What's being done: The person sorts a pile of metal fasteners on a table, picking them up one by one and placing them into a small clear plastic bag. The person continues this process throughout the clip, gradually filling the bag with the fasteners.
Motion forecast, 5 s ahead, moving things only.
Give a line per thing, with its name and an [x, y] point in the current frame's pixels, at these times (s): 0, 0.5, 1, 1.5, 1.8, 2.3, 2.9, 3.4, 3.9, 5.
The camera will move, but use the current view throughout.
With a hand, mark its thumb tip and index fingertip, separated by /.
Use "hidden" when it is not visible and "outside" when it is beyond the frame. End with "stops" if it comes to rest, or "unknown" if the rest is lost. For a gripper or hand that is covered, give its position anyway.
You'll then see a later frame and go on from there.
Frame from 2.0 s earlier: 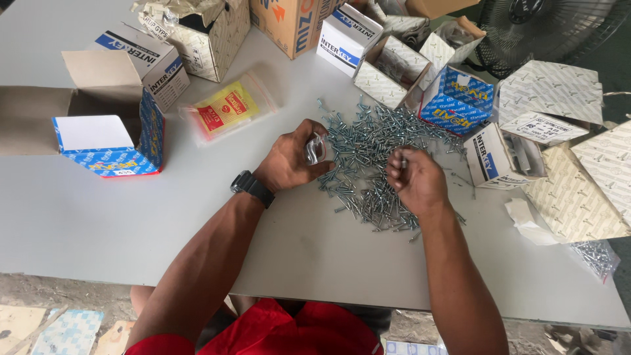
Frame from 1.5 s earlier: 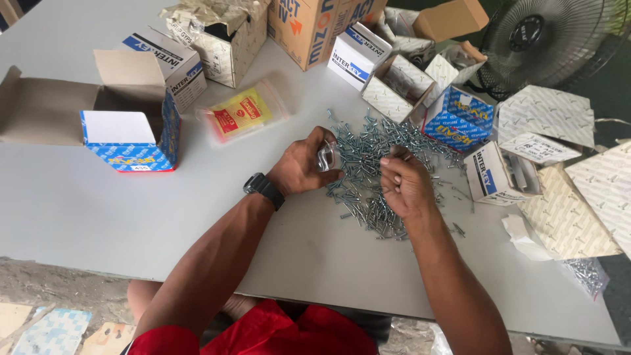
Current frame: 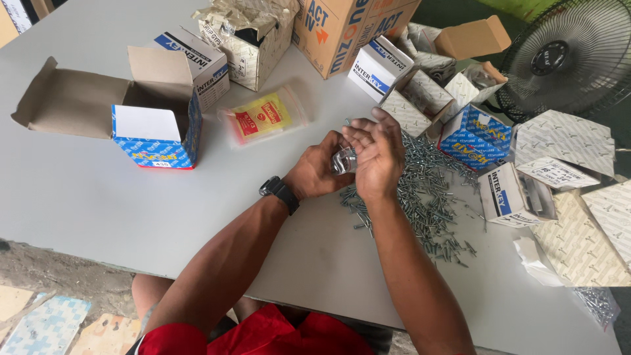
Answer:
small clear plastic bag: [343, 161] [336, 151] [345, 163] [345, 163] [344, 163] [346, 165] [342, 169] [346, 169] [332, 149] [346, 166]
left hand: [354, 179]/[345, 149] [356, 168]/[345, 137] [356, 182]/[354, 154] [355, 182]/[355, 155] [354, 182]/[354, 155] [357, 187]/[353, 155] [354, 187]/[354, 156] [355, 189]/[355, 158] [352, 165]/[341, 139] [355, 184]/[356, 155]
right hand: [380, 126]/[375, 110] [388, 197]/[388, 188] [376, 201]/[370, 197] [378, 198]/[378, 194] [371, 202]/[374, 196] [358, 166]/[359, 168] [350, 167]/[347, 171] [352, 175]/[354, 179] [395, 176]/[400, 163] [425, 190]/[430, 181]

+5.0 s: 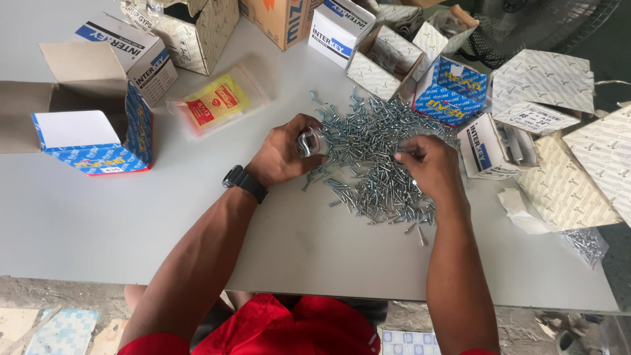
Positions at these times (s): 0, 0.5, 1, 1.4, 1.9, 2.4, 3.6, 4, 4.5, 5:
small bunch of silver screws: [407, 150] [394, 160] [404, 152] [400, 155] [409, 153] [407, 156] [404, 161] [405, 160] [418, 152] [400, 160]
right hand: [399, 156]/[402, 146] [385, 162]/[383, 151] [404, 153]/[397, 142] [386, 163]/[390, 153] [395, 157]/[395, 156] [405, 145]/[402, 146] [385, 167]/[391, 156] [393, 159]/[392, 159] [420, 139]/[413, 144] [376, 166]/[387, 158]

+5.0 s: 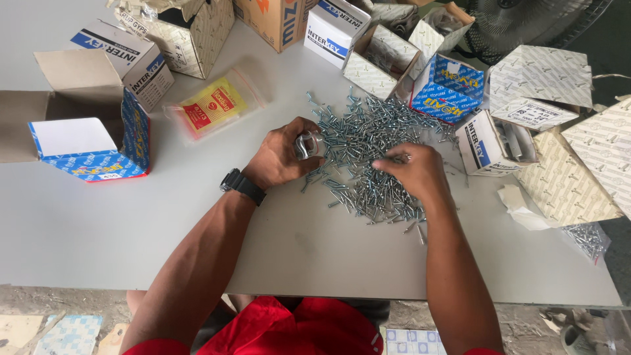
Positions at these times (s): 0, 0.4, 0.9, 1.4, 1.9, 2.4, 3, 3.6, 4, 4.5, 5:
small bunch of silver screws: [398, 158] [403, 160] [399, 161] [405, 158] [385, 147] [313, 135] hidden hidden hidden hidden hidden
small bunch of silver screws: hidden hidden hidden hidden hidden hidden hidden hidden [396, 156] [391, 169] [388, 166]
right hand: [375, 164]/[386, 157] [388, 161]/[387, 158] [386, 162]/[386, 159] [397, 155]/[395, 151] [395, 122]/[387, 123] [332, 104]/[325, 94] [381, 125]/[380, 122] [381, 164]/[379, 160] [392, 166]/[390, 153] [389, 172]/[385, 166] [386, 171]/[383, 164]

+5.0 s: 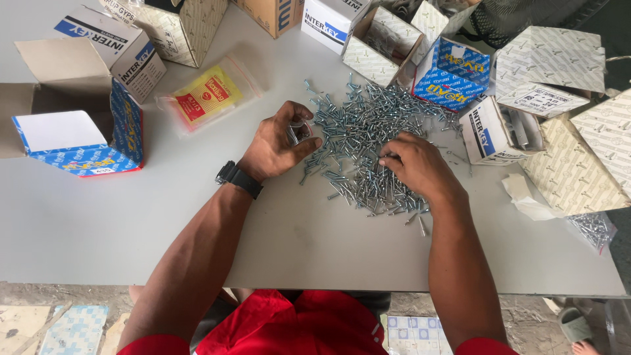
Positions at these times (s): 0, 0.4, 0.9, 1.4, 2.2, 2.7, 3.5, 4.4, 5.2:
small bunch of silver screws: [388, 156] [400, 140] [396, 159] [393, 159] [387, 159] [370, 169] [375, 160] [384, 157] [408, 131]
right hand: [385, 161]/[383, 154] [404, 138]/[396, 136] [384, 171]/[381, 163] [385, 166]/[378, 158] [383, 157]/[387, 151] [357, 179]/[356, 174] [357, 168]/[359, 165] [384, 146]/[379, 145] [410, 123]/[408, 115]

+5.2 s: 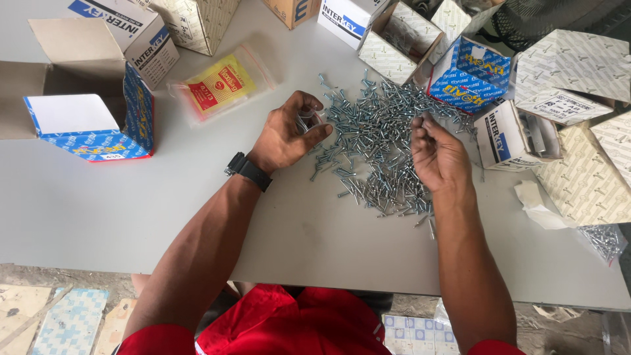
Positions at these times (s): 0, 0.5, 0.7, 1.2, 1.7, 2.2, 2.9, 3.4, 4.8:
small bunch of silver screws: [423, 131] [416, 127] [416, 120] [427, 62] hidden hidden hidden hidden hidden
left hand: [329, 129]/[319, 110] [330, 132]/[321, 111] [329, 134]/[322, 112] [335, 139]/[327, 115] [336, 137]/[324, 116] [333, 135]/[326, 115] [334, 135]/[325, 114] [334, 136]/[326, 115] [336, 144]/[328, 114]
right hand: [426, 123]/[424, 116] [417, 135]/[414, 114] [424, 130]/[417, 104] [448, 50]/[430, 41] [456, 13]/[429, 10] [410, 114]/[416, 97] [380, 154]/[399, 121] [374, 158]/[384, 130] [370, 188]/[366, 177]

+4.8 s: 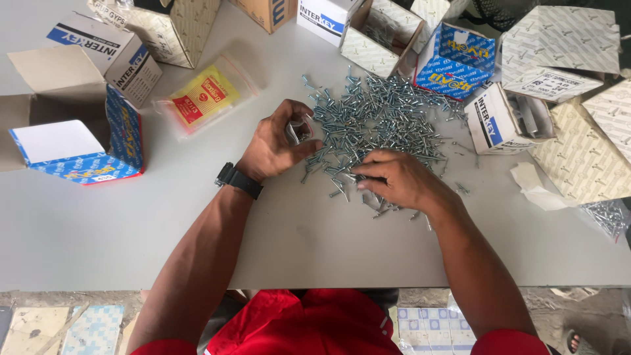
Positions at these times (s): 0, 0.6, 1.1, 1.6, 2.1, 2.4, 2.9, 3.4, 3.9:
silver screw: hidden [374, 157] [375, 133] [310, 124] hidden hidden hidden hidden hidden
silver screw: hidden hidden hidden hidden hidden hidden [366, 165] [368, 143] [317, 125]
left hand: [320, 145]/[310, 116] [319, 143]/[308, 113] [323, 164]/[317, 122] stops
right hand: [360, 185]/[356, 175] [377, 166]/[372, 153] [379, 143]/[370, 126] [313, 128]/[312, 116] [356, 167]/[351, 154] [350, 189]/[347, 176] [366, 172]/[361, 164] [362, 153]/[363, 141] [315, 134]/[315, 122]

